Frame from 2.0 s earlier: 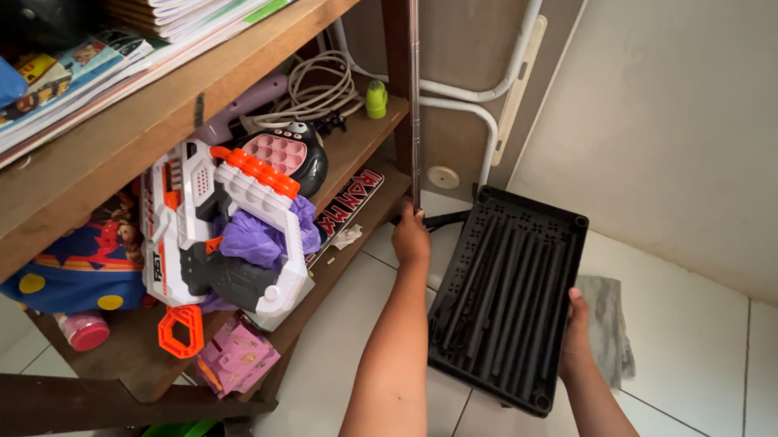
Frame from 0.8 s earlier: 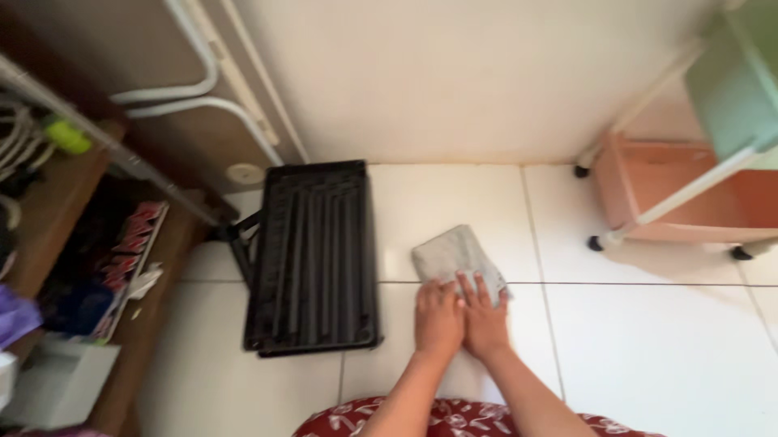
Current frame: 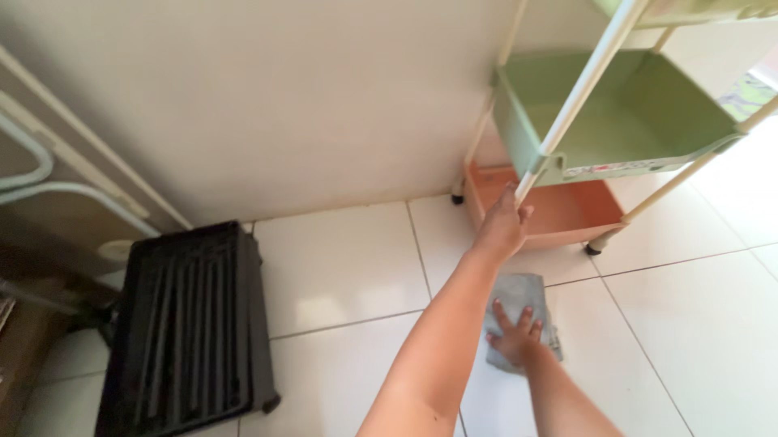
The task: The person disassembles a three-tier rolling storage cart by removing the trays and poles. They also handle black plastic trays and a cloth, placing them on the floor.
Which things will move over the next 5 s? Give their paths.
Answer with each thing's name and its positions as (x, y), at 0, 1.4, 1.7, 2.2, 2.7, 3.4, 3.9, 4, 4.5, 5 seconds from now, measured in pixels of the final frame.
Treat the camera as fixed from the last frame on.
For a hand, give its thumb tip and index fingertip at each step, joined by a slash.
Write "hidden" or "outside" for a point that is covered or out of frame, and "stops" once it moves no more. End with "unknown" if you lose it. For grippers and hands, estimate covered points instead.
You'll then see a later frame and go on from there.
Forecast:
grey cloth: (520, 318) (535, 364) stops
wheeled cart section with green and pink trays: (577, 152) (356, 273) (310, 293) (283, 330) (293, 332) (290, 341) (296, 336) (297, 335) (300, 330) (290, 340)
cart section with yellow and blue trays: (656, 18) (370, 55) (310, 51) (297, 43) (300, 41) (301, 44) (322, 47) (322, 50) (321, 48) (316, 44)
left hand: (521, 207)/(509, 178) (265, 338)/(266, 326) (220, 351)/(215, 328) (139, 350)/(144, 320) (150, 331)/(137, 305) (123, 259)/(160, 283) (160, 263)/(139, 307) (161, 259)/(148, 300) (168, 245)/(171, 283) (114, 289)/(151, 301)
right hand: (488, 338)/(500, 303) (492, 274)/(482, 256) (436, 287)/(434, 275) (441, 284)/(446, 270) (441, 278)/(450, 273) (181, 346)/(185, 298) (180, 343)/(206, 304) (187, 340)/(209, 303) (191, 346)/(204, 302) (193, 341)/(209, 309)

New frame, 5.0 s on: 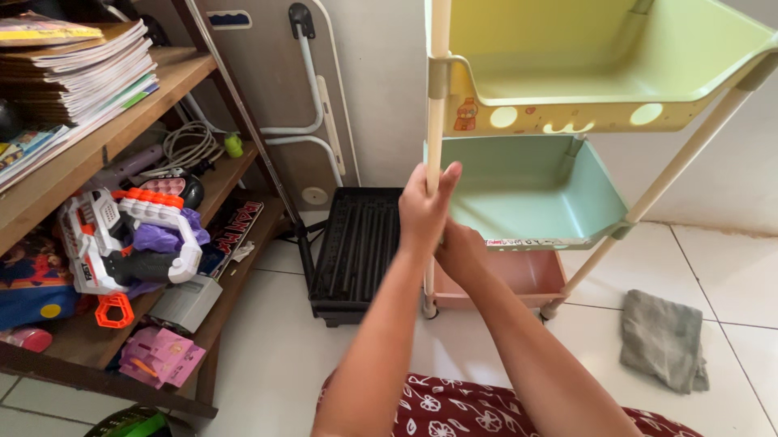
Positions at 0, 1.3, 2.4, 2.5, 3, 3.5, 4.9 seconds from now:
wheeled cart section with green and pink trays: (515, 228) (511, 229) (518, 225) (517, 226) (521, 227) (510, 233) (496, 237)
cart section with yellow and blue trays: (581, 63) (576, 60) (583, 57) (584, 60) (595, 65) (580, 62) (567, 82)
left hand: (453, 169)/(444, 190) (441, 161)/(438, 189) (450, 156)/(445, 181) (453, 158)/(446, 183) (448, 207)/(438, 202) (429, 200)/(422, 192) (559, 270)/(559, 256)
right hand: (425, 238)/(433, 223) (420, 239)/(430, 230) (426, 237)/(431, 213) (425, 240)/(437, 202) (466, 234)/(493, 197) (640, 205)/(629, 195) (563, 273)/(564, 247)

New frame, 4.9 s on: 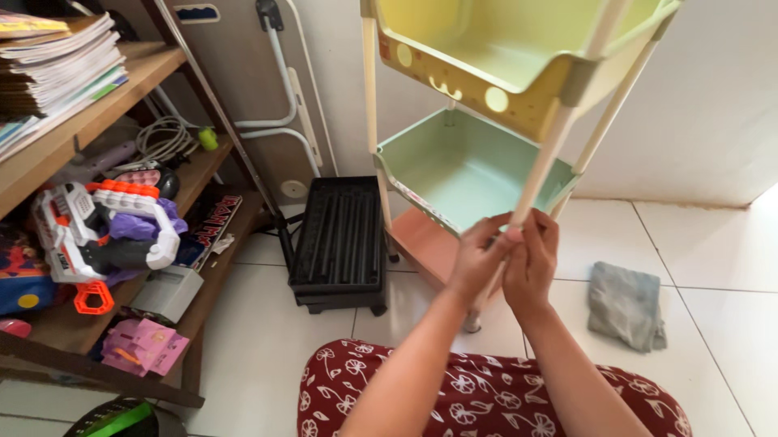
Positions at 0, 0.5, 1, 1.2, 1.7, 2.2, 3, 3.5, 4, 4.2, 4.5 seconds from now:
wheeled cart section with green and pink trays: (459, 206) (480, 216) (479, 213) (479, 214) (474, 208) (472, 201) (466, 204) (460, 204) (455, 199) stops
cart section with yellow and blue trays: (511, 55) (533, 60) (529, 61) (532, 61) (520, 57) (515, 54) (515, 50) (495, 51) (487, 46) stops
left hand: (516, 231)/(519, 220) (440, 216)/(449, 217) (421, 206)/(428, 203) (422, 204)/(430, 200) (418, 202)/(409, 197) (412, 191)/(403, 190) (431, 206)/(432, 192) (492, 213)/(475, 213) (515, 217)/(492, 209) (517, 212)/(508, 197) (521, 210)/(517, 194)
right hand: (520, 233)/(520, 209) (469, 238)/(475, 217) (444, 233)/(466, 227) (444, 233)/(467, 227) (436, 222)/(459, 218) (432, 216)/(453, 213) (520, 209)/(567, 189) (521, 205)/(507, 206) (510, 208)/(505, 208) (510, 212)/(506, 196) (498, 213)/(505, 194)

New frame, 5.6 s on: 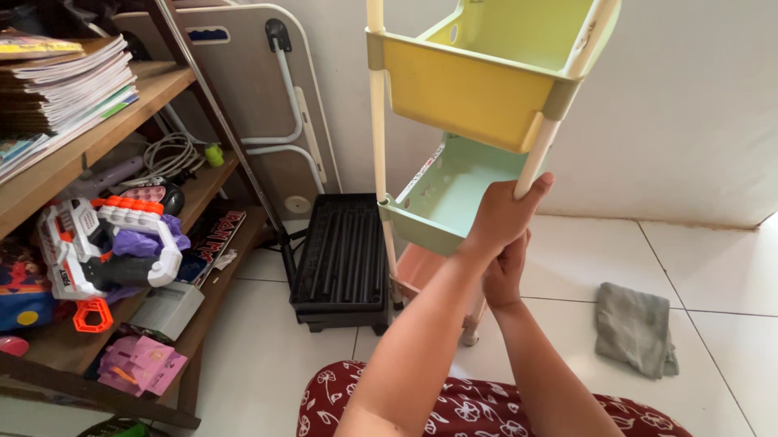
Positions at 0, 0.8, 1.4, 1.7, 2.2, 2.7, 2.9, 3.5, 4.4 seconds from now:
wheeled cart section with green and pink trays: (450, 221) (529, 230) (509, 230) (506, 233) (506, 238) (490, 236) (465, 234) stops
cart section with yellow and blue trays: (486, 70) (588, 71) (568, 71) (586, 60) (571, 77) (538, 79) (513, 79) (502, 79) (498, 79)
left hand: (549, 175)/(527, 212) (518, 192)/(500, 210) (456, 173)/(458, 197) (456, 133)/(448, 162) (444, 158)/(434, 180) (409, 165)/(388, 156) (535, 228)/(522, 191) (598, 186)/(589, 209) (605, 195)/(579, 218)
right hand: (483, 239)/(500, 216) (470, 254)/(483, 238) (448, 246)/(455, 242) (424, 251)/(444, 244) (434, 238)/(459, 216) (567, 220)/(568, 210) (539, 238)/(556, 211) (522, 244)/(534, 229) (525, 249)/(536, 224)

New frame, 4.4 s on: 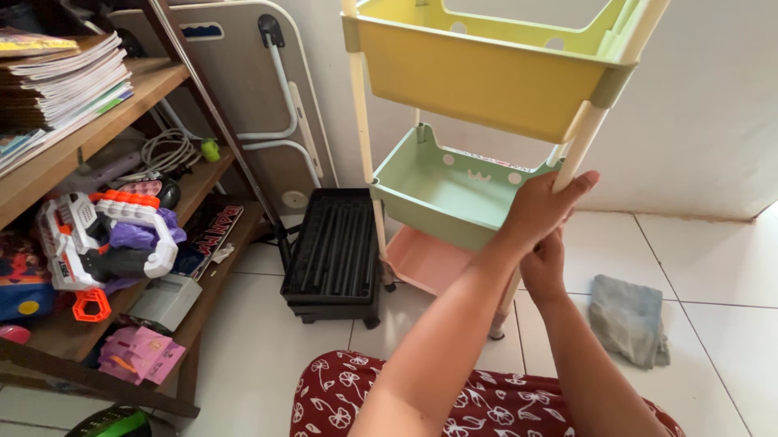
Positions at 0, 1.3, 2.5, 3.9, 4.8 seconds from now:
wheeled cart section with green and pink trays: (457, 222) (452, 218) (465, 217) (484, 189) (497, 189)
cart section with yellow and blue trays: (486, 66) (443, 44) (725, 73) (754, 116) (752, 141)
left hand: (592, 178)/(568, 202) (573, 130)/(564, 172) (640, 207)/(632, 212) (588, 221)/(583, 194) (549, 196)/(548, 183)
right hand: (517, 236)/(527, 210) (514, 234)/(532, 206) outside (672, 214)/(687, 225) (612, 221)/(645, 218)

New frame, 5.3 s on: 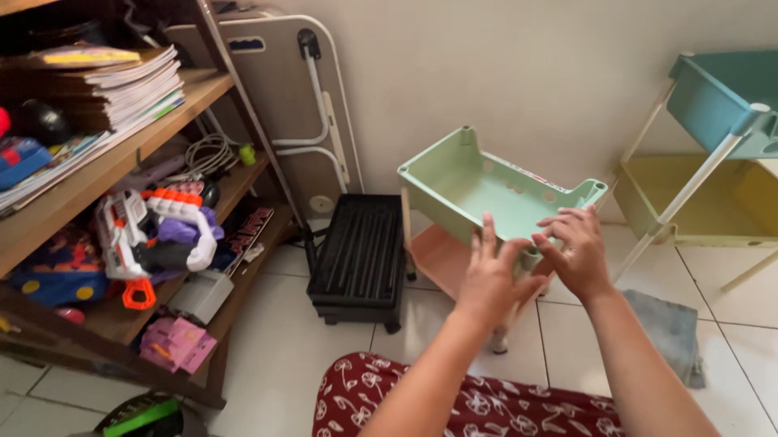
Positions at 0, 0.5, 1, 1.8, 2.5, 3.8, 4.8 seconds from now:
left hand: (547, 278)/(525, 239) (450, 257)/(443, 231) (444, 255)/(436, 225) (427, 270)/(416, 250) (431, 293)/(423, 287) (421, 266)/(422, 251) (423, 267)/(430, 271)
right hand: (534, 240)/(541, 239) (461, 251)/(467, 238) (455, 246)/(460, 235) (532, 277)/(548, 254) (518, 295)/(525, 288) (537, 267)/(528, 268) (541, 267)/(534, 260)

